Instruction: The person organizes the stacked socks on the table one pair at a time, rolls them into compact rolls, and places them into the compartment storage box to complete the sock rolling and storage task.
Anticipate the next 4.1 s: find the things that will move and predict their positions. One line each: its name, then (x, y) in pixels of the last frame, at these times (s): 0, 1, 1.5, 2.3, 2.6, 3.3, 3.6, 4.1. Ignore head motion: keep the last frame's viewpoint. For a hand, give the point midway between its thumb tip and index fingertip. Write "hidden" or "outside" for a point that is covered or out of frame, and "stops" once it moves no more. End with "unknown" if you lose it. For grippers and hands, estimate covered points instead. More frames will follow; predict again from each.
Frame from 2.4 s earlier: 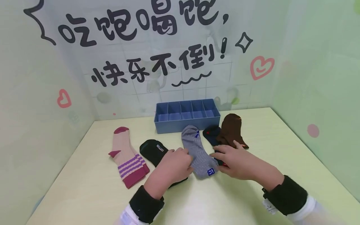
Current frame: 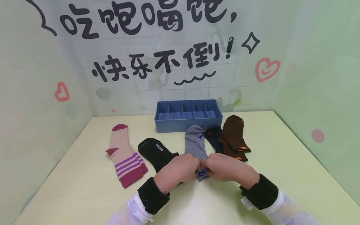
left hand: (192, 171) (199, 174) (195, 174) (197, 175) (196, 180) (196, 178) stops
right hand: (205, 169) (207, 169) (208, 174) (204, 172) (204, 176) (205, 181) (207, 178) (208, 176)

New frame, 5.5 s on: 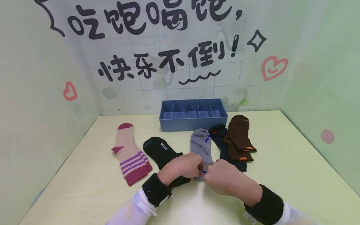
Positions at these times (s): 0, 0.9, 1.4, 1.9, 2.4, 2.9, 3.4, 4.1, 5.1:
gray pair of socks: (201, 152) (203, 152) (202, 151) (202, 151) (202, 151) (206, 154) (206, 155) (206, 154) (208, 156)
right hand: (210, 177) (209, 173) (206, 169) (209, 169) (210, 173) (210, 174) (209, 171) stops

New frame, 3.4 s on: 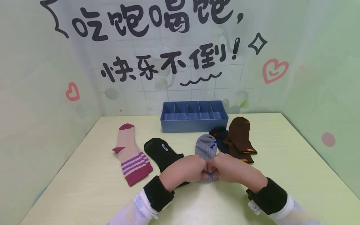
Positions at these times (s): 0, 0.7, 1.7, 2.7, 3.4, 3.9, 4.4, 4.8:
right hand: (210, 172) (210, 174) (207, 174) (207, 179) (208, 176) (209, 177) (205, 179) (205, 176)

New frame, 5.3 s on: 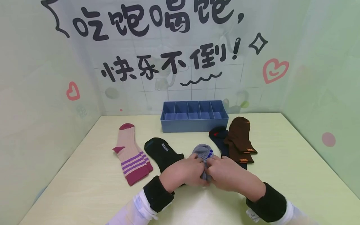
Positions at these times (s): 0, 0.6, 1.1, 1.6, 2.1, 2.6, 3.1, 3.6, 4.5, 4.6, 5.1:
left hand: (203, 175) (203, 175) (204, 180) (205, 172) (201, 172) (200, 172) (199, 169) (200, 170) (199, 169) (198, 169) (201, 167)
right hand: (206, 176) (209, 173) (211, 177) (209, 170) (211, 169) (209, 171) (210, 175) (211, 173) stops

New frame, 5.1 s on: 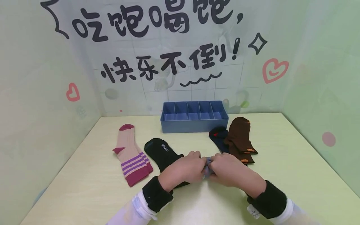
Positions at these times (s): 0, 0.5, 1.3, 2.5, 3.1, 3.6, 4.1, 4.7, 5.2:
gray pair of socks: (208, 167) (208, 172) (209, 173) (219, 107) (214, 114) stops
black pair of socks with white lettering: (165, 158) (165, 158) (165, 158) (165, 158) (169, 160) (171, 161) (187, 160) (192, 159) (198, 158)
left hand: (201, 168) (198, 171) (198, 170) (184, 175) (186, 182) (188, 182) (197, 185) (194, 186) (198, 186)
right hand: (210, 172) (208, 172) (207, 175) (220, 112) (210, 115) (209, 120) (202, 151) (199, 187) (208, 185)

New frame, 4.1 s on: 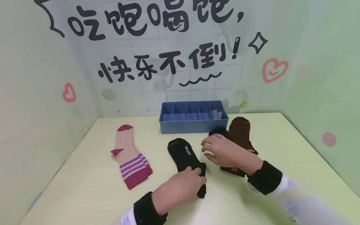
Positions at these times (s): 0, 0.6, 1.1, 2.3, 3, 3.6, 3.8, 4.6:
black pair of socks with white lettering: (187, 161) (192, 160) (198, 159) (200, 159) (196, 163) (197, 162) (197, 163) (203, 163)
left hand: (197, 188) (194, 188) (198, 188) (195, 179) (199, 183) (196, 182) (196, 182) (199, 182)
right hand: (202, 153) (199, 189) (208, 188) (208, 184) (211, 183) (210, 181) stops

